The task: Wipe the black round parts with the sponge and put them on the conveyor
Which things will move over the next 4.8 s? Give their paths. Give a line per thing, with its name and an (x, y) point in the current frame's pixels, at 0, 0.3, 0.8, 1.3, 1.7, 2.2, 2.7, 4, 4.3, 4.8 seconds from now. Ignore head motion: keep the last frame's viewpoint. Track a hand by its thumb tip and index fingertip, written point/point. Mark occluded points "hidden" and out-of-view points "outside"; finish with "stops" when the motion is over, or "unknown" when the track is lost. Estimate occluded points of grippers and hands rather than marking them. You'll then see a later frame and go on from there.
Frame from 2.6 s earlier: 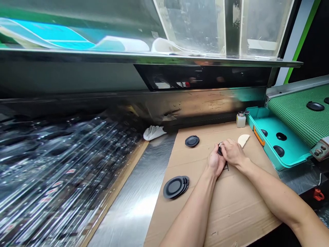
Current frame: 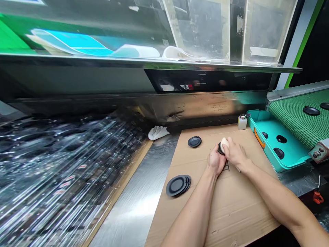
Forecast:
cream half-round sponge: (224, 144) (221, 144) (225, 148) (224, 144) (221, 145) (228, 150) (224, 143) (248, 143) stops
small white cloth: (241, 166) (241, 166) (241, 166) (241, 166) (241, 166) (241, 166) (241, 166) (231, 162) (223, 147) (223, 148)
left hand: (217, 144)/(225, 139) (217, 143)/(225, 139) (217, 144)/(224, 142) (214, 143)/(221, 139) (214, 143)/(223, 138) (215, 143)/(222, 139) (217, 144)/(222, 142) (211, 142)/(218, 140) (215, 143)/(221, 142) (219, 142)/(223, 143)
right hand: (225, 146)/(227, 143) (222, 145)/(226, 143) (223, 147)/(225, 144) (224, 145)/(227, 140) (222, 146)/(225, 140) (226, 149)/(225, 149) (223, 146)/(224, 145) (232, 161)/(233, 160) (225, 147)/(223, 146) (225, 150)/(224, 151)

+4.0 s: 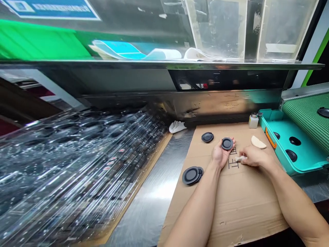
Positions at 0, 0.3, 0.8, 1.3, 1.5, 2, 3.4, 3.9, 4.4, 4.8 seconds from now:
black round part: (227, 143) (229, 145) (231, 146) (232, 148) (233, 148) (232, 143) (233, 148) (234, 149) (232, 146) (227, 144)
small white cloth: (241, 158) (233, 144) (233, 145) (232, 142) (235, 146) hidden (235, 140) (236, 141) (238, 145) (243, 161)
left hand: (221, 139)/(228, 137) (225, 140)/(231, 139) (229, 140)/(233, 141) (229, 140)/(233, 142) (229, 141)/(233, 141) (228, 141)/(234, 140) (233, 140)/(236, 142) (233, 141)/(236, 144) (228, 139)/(233, 142) (222, 140)/(228, 138)
right hand: (241, 159)/(242, 158) (234, 145)/(233, 143) (235, 147)/(234, 148) (233, 146)/(233, 148) (235, 147)/(235, 150) (230, 152)/(229, 151) (235, 141)/(234, 143) (237, 142)/(235, 143) (238, 147)/(237, 149) (231, 153)/(234, 158)

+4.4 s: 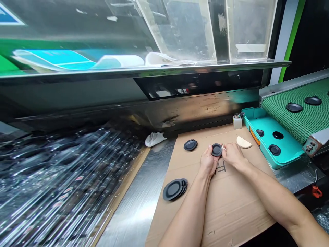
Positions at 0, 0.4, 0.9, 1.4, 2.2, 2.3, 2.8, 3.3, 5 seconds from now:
black round part: (217, 150) (212, 149) (214, 148) (213, 147) (206, 146) (205, 146) (218, 149) (212, 145) hidden
cream half-round sponge: (244, 143) (244, 143) (224, 141) (218, 141) (237, 142) stops
small white cloth: (223, 148) (227, 164) (225, 171) (225, 171) (230, 171) (220, 162) (221, 145) hidden (225, 150)
left hand: (212, 143)/(218, 145) (206, 145)/(213, 142) (210, 145)/(213, 141) (211, 145)/(218, 140) (198, 144)/(208, 139) (197, 144)/(207, 140) (212, 142)/(223, 145) (216, 147)/(202, 137) unknown
right hand: (224, 150)/(223, 152) (215, 158)/(219, 162) (224, 147)/(223, 141) (217, 146)/(217, 143) (222, 165)/(227, 164) (222, 161)/(225, 163) (224, 144)/(224, 146) (225, 148)/(226, 150) (225, 150)/(225, 151)

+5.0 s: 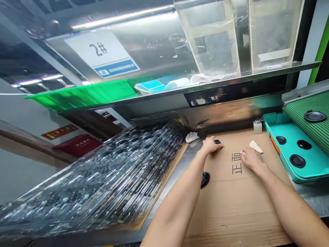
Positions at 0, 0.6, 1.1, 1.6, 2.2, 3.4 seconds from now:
black round part: hidden (224, 176) (245, 225) outside outside outside
small white cloth: (243, 153) (246, 156) (248, 159) stops
right hand: (243, 154)/(243, 155) (245, 152)/(243, 152) outside outside outside outside

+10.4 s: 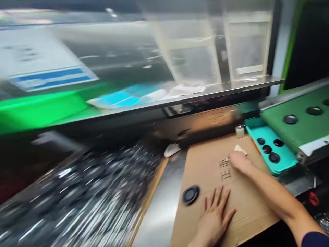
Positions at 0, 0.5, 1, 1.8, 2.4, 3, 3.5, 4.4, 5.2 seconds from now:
black round part: (290, 119) (290, 119) (246, 143) (224, 156) (226, 157) (226, 157) (225, 156) (223, 157) (226, 159)
small white cloth: (229, 159) hidden hidden (222, 159) (240, 127) (244, 122) (243, 123) (221, 157) (229, 152)
left hand: (234, 208)/(230, 190) (286, 120)/(282, 112) (248, 135)/(246, 137) (221, 154)/(226, 152) (220, 153)/(227, 151) (220, 151)/(227, 151) (219, 151)/(225, 150) (221, 153)/(225, 152) (223, 154)/(229, 152)

